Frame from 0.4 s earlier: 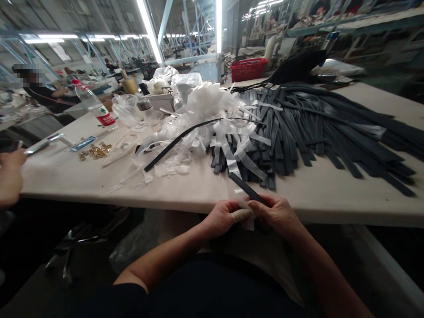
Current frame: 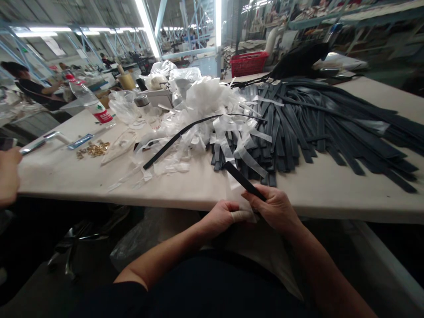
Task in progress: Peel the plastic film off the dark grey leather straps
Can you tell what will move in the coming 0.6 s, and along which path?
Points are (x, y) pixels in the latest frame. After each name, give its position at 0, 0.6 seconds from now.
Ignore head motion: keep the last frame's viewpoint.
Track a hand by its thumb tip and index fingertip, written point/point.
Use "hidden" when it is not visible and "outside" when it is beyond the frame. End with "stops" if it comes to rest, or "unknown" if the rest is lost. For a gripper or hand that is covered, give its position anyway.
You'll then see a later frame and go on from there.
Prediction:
dark grey leather strap: (248, 185) (263, 224)
translucent plastic film sleeve: (236, 187) (230, 182)
left hand: (255, 214)/(252, 218) (240, 191)/(242, 197)
right hand: (245, 193)/(247, 202) (272, 239)/(275, 259)

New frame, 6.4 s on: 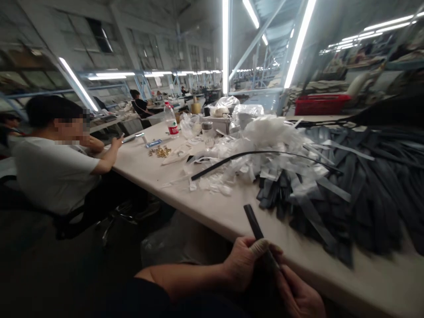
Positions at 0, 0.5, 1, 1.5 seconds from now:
dark grey leather strap: (261, 241) (268, 250) (266, 251) (291, 250)
translucent plastic film sleeve: (268, 256) (273, 264) (272, 262) (313, 300)
left hand: (269, 238)/(277, 247) (264, 237)/(273, 244) (265, 235)/(273, 240) (307, 266)/(307, 266)

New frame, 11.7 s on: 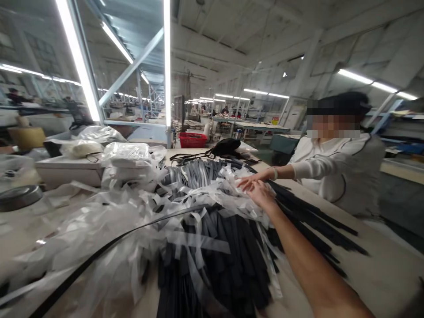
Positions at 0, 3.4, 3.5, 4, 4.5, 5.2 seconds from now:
long dark grey leather strap: (123, 237) outside outside outside outside outside

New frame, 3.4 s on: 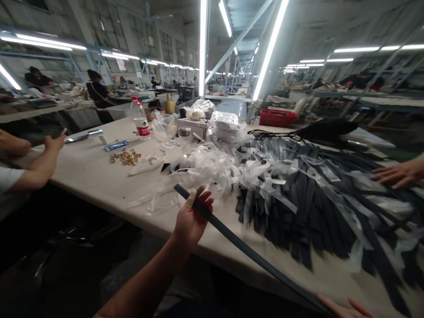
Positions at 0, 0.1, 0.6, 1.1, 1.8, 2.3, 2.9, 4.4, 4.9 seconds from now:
long dark grey leather strap: (248, 252) (245, 261) (309, 316) (300, 305) (279, 242) (285, 316) (286, 301) (265, 294) outside
translucent plastic film sleeve: hidden hidden (263, 212) (263, 212) (276, 241) (285, 234) (285, 235) (274, 245) (254, 259)
left hand: (197, 191)/(203, 187) (212, 204)/(223, 203) (258, 244)/(249, 241) (262, 237)/(256, 241) (279, 265)/(273, 273) (289, 244)/(277, 245) (287, 248)/(279, 248) outside outside

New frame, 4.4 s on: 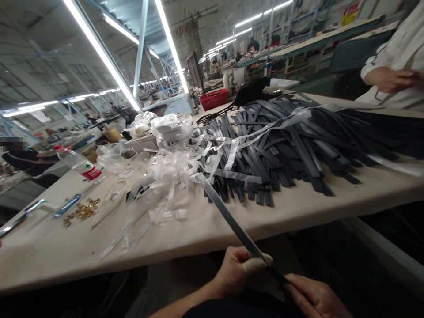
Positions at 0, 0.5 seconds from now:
long dark grey leather strap: (252, 247) (251, 273)
translucent plastic film sleeve: (222, 208) (214, 229)
left hand: (263, 256)/(265, 254) (276, 302)/(281, 290)

